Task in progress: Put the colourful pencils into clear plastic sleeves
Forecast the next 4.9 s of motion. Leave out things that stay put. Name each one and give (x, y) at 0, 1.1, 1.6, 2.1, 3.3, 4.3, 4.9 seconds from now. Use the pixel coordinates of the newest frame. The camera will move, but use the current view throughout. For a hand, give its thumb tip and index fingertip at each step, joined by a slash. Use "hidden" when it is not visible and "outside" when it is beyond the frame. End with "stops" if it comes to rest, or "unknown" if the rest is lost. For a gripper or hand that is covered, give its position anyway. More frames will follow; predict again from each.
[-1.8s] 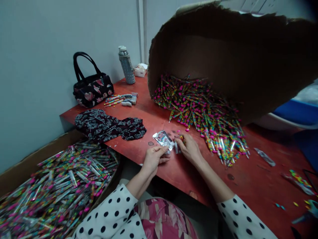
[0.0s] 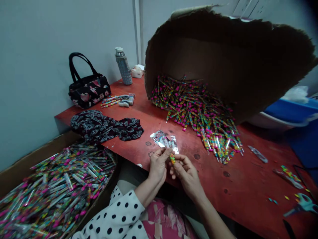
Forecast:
colourful pencil with pink cap: hidden hidden (189, 131) (187, 141) (183, 158) (178, 153) (150, 145)
clear plastic sleeve: hidden (174, 145) (174, 144) (177, 144) (176, 146) (175, 147) (151, 145)
left hand: (172, 149)/(171, 152) (163, 145)/(163, 139) (175, 146)/(175, 146) (179, 152)/(179, 151) (178, 142)/(176, 146) (179, 149)/(177, 153) (152, 150)/(153, 151)
right hand: (175, 162)/(174, 159) (186, 127)/(182, 124) (188, 134)/(186, 134) (181, 140)/(183, 146) (186, 164)/(182, 155) (181, 161)/(183, 157) (183, 151)/(182, 149)

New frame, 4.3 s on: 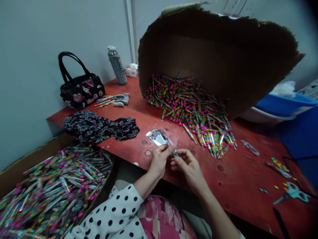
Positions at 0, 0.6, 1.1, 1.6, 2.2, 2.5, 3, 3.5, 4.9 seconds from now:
colourful pencil with pink cap: (173, 150) (145, 143) hidden hidden hidden hidden hidden hidden hidden
clear plastic sleeve: (170, 144) (145, 143) hidden hidden hidden hidden hidden hidden hidden
colourful pencil with pink cap: hidden hidden (187, 130) (174, 132) (177, 145) (173, 153) (173, 148) (166, 143) hidden
clear plastic sleeve: hidden hidden hidden (166, 137) (164, 145) (166, 144) (169, 141) (166, 142) hidden
left hand: (174, 146)/(172, 150) (146, 148)/(149, 150) (166, 141)/(163, 134) (167, 145)/(168, 139) (165, 140)/(164, 143) (168, 139)/(168, 140) (177, 148)/(174, 152) (175, 151)/(172, 152) (164, 148)/(166, 147)
right hand: (176, 158)/(178, 154) (178, 148)/(177, 146) (189, 133)/(186, 128) (168, 134)/(170, 133) (177, 150)/(174, 145) (177, 160)/(172, 152) (177, 154)/(178, 152) (173, 157)/(175, 156) (168, 138)/(172, 134)

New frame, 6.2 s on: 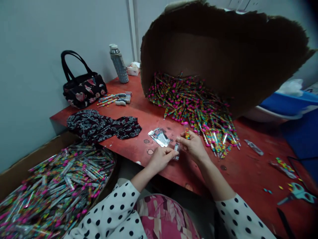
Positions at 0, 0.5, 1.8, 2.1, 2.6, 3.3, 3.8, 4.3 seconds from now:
colourful pencil with pink cap: (187, 133) (183, 156) (160, 147) hidden hidden hidden hidden hidden
clear plastic sleeve: (176, 150) (171, 146) (160, 146) hidden hidden hidden hidden hidden
colourful pencil with pink cap: hidden hidden hidden hidden (194, 141) (193, 134) (185, 130) (183, 142)
clear plastic sleeve: hidden hidden hidden hidden hidden hidden (173, 139) (167, 142)
left hand: (178, 152)/(177, 160) (173, 141)/(171, 145) (162, 148)/(161, 150) (125, 142)/(133, 138) (163, 139)/(163, 133) (167, 136)/(166, 136) (171, 143)/(171, 136) (169, 138)/(168, 141)
right hand: (176, 137)/(182, 136) (185, 159)/(180, 157) (179, 159)/(180, 156) (206, 137)/(209, 136) (196, 141)/(201, 145) (191, 135)/(192, 138) (176, 134)/(181, 133) (182, 146)/(179, 143)

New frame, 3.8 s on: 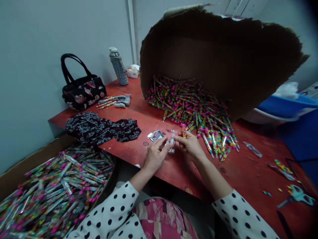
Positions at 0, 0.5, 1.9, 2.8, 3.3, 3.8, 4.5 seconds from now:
colourful pencil with pink cap: (184, 133) (182, 145) (167, 147) hidden hidden hidden hidden
clear plastic sleeve: (172, 141) (166, 145) (165, 144) hidden hidden hidden hidden
colourful pencil with pink cap: hidden (191, 138) (191, 138) (185, 137) (186, 134) (182, 149) (179, 157)
clear plastic sleeve: hidden hidden hidden (168, 143) (175, 144) (167, 148) (172, 147)
left hand: (170, 146)/(170, 139) (169, 141)/(167, 144) (172, 151)/(169, 152) (168, 142)/(169, 140) (171, 148)/(171, 140) (169, 143)/(167, 147) (177, 148)/(175, 149)
right hand: (175, 136)/(180, 136) (181, 149)/(178, 146) (176, 160)/(177, 158) (183, 138)/(181, 142) (176, 138)/(179, 136) (182, 154)/(180, 151) (181, 162)/(182, 159)

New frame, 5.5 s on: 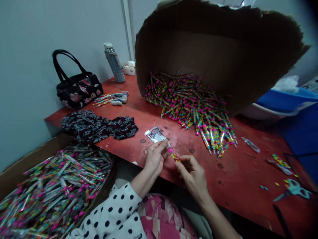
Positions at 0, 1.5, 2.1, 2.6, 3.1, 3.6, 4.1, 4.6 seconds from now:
colourful pencil with pink cap: (175, 157) (173, 158) (166, 146) hidden hidden hidden hidden hidden
bunch of colourful pencils: hidden hidden hidden (219, 140) (200, 130) (199, 137) (181, 133) (179, 133)
left hand: (168, 141)/(168, 142) (171, 148)/(170, 148) (171, 151)/(169, 152) (125, 144)/(132, 142) (146, 141)/(148, 140) (156, 140)/(157, 135) (161, 134)/(160, 135) (162, 135)/(160, 136)
right hand: (177, 163)/(179, 161) (177, 163)/(176, 160) (172, 163)/(173, 162) (214, 137)/(217, 136) (202, 137)/(201, 133) (195, 138)/(194, 137) (171, 137)/(175, 134) (171, 137)/(174, 135)

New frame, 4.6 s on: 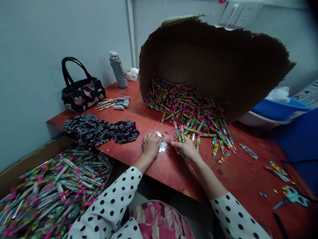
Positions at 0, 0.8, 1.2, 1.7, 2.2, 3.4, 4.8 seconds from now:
bunch of colourful pencils: (180, 137) (181, 136) (180, 155) (184, 155) (182, 152) (176, 151) (179, 135)
colourful pencil with pink cap: hidden hidden (173, 157) (176, 155) (169, 148) (143, 148) hidden
clear plastic sleeve: hidden (170, 146) (166, 145) (168, 143) (165, 142) (143, 148) hidden
left hand: (163, 139)/(162, 141) (171, 146)/(171, 149) (168, 139)/(166, 142) (175, 146)/(173, 148) (173, 147)/(173, 148) (140, 151)/(145, 151) (169, 152)/(174, 147)
right hand: (172, 141)/(175, 140) (173, 139)/(176, 139) (173, 163)/(176, 157) (175, 160)/(178, 152) (174, 159)/(177, 152) (170, 158)/(172, 158) (172, 141)/(175, 142)

